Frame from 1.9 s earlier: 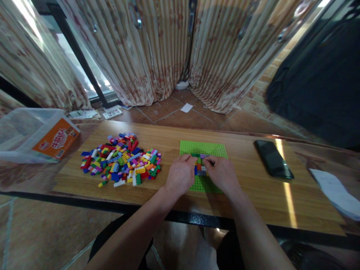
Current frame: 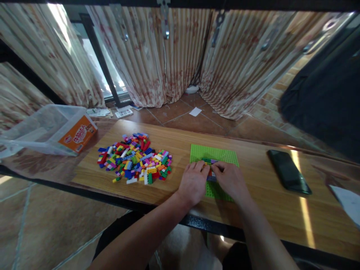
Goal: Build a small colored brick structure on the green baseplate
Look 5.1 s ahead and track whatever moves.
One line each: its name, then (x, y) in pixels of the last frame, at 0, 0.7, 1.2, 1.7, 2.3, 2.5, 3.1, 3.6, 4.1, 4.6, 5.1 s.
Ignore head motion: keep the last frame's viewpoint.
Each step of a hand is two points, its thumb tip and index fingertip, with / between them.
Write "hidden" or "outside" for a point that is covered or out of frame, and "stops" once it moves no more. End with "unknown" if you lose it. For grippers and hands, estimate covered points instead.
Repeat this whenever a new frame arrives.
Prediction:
dark green square brick: hidden hidden hidden (224, 165) (221, 168) (221, 168) (221, 168) (220, 168) (220, 168) (212, 166) (212, 166)
left hand: (204, 178)/(209, 169) (204, 177)/(209, 170) (204, 177)/(209, 170) (200, 170)/(205, 162) (205, 171)/(206, 163) (205, 171)/(206, 162) (205, 171)/(206, 163) (205, 170)/(206, 162) (208, 177)/(207, 161) (204, 171)/(205, 161) (199, 168)/(199, 156)
right hand: (213, 165)/(210, 170) (213, 165)/(210, 169) (212, 165)/(210, 170) (222, 168)/(221, 164) (217, 174)/(221, 164) (215, 173)/(222, 163) (214, 171)/(221, 162) (223, 167)/(225, 161) (227, 166)/(223, 161) (221, 166)/(217, 161) (218, 168)/(215, 167)

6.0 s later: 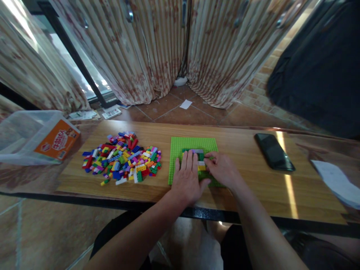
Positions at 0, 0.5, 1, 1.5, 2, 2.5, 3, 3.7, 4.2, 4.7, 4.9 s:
left hand: (207, 179)/(196, 155) (211, 182)/(195, 156) (209, 176)/(195, 153) (202, 169)/(196, 152) (201, 169)/(191, 150) (203, 170)/(191, 151) (202, 171)/(195, 155) (201, 171)/(198, 157) (202, 171)/(197, 157) (189, 161)/(189, 152) (149, 147)/(155, 144)

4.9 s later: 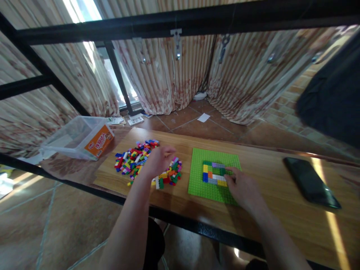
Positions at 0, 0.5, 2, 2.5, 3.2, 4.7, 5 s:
wide yellow brick: hidden hidden (185, 156) (208, 166) (211, 168) hidden hidden
left hand: (174, 156)/(178, 154) (146, 167)/(152, 161) (185, 154)/(185, 151) (210, 162)/(211, 164) (215, 167)/(213, 165) (172, 154)/(171, 161) (175, 158)/(181, 156)
right hand: (226, 175)/(225, 170) (225, 175)/(225, 170) (228, 169)/(226, 168) (209, 171)/(207, 165) (217, 168)/(214, 166) (184, 174)/(179, 172) (180, 169)/(179, 165)

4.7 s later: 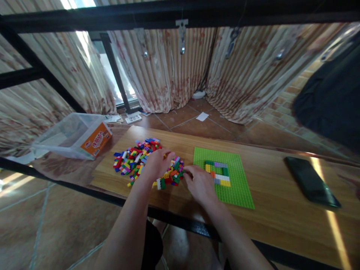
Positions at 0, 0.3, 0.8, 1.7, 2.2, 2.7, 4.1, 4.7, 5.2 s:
long dark green brick: hidden hidden hidden (167, 183) (169, 179) (167, 183) (223, 165) (217, 165) (183, 178)
left hand: (173, 153)/(172, 161) (177, 157)/(183, 156) (195, 162)/(192, 163) (164, 164)/(169, 161) (163, 162)/(168, 161) (164, 160)/(168, 160) (205, 167)/(209, 167) (202, 163)/(205, 162) (172, 150)/(175, 149)
right hand: (186, 174)/(181, 172) (183, 169)/(181, 165) (190, 164)/(190, 162) (171, 180)/(168, 174) (169, 184)/(167, 178) (169, 186)/(166, 184) (226, 167)/(224, 164) (220, 167)/(218, 165) (188, 179)/(183, 175)

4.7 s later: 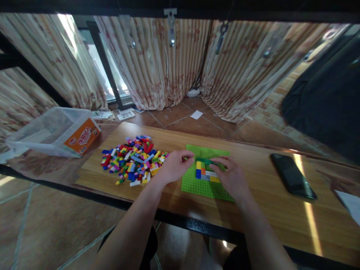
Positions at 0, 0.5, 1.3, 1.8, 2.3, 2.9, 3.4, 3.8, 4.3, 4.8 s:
long dark green brick: (207, 162) (173, 176) (175, 177) stops
narrow yellow brick: hidden hidden hidden (171, 161) (198, 163) (212, 165) stops
left hand: (192, 160)/(196, 159) (163, 147)/(166, 146) (152, 144)/(155, 144) (171, 154)/(175, 153) (195, 161)/(197, 163) (200, 159)/(203, 157) (200, 162)/(203, 158) (201, 163)/(204, 160) (208, 174)/(208, 169) (207, 175)/(208, 171)
right hand: (210, 164)/(208, 162) (178, 177)/(174, 172) (156, 178)/(151, 174) (172, 164)/(172, 163) (195, 165)/(194, 161) (217, 166)/(214, 165) (214, 166)/(209, 165) (215, 166)/(213, 163) stops

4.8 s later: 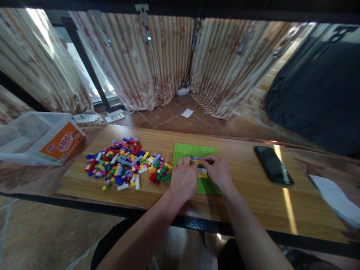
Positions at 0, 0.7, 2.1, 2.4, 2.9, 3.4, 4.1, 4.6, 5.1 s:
narrow yellow brick: (199, 161) (197, 162) (200, 168) stops
left hand: (196, 172)/(197, 168) (190, 163)/(193, 158) (196, 174)/(198, 170) (196, 173)/(198, 168) (195, 174)/(198, 169) (195, 173)/(198, 165) (198, 177)/(198, 169) (183, 160)/(185, 157) (140, 151)/(142, 153)
right hand: (203, 160)/(201, 161) (205, 161)/(202, 159) (202, 164)/(203, 163) (202, 164)/(203, 164) (201, 164)/(202, 163) (206, 164)/(204, 162) (204, 167)/(204, 164) stops

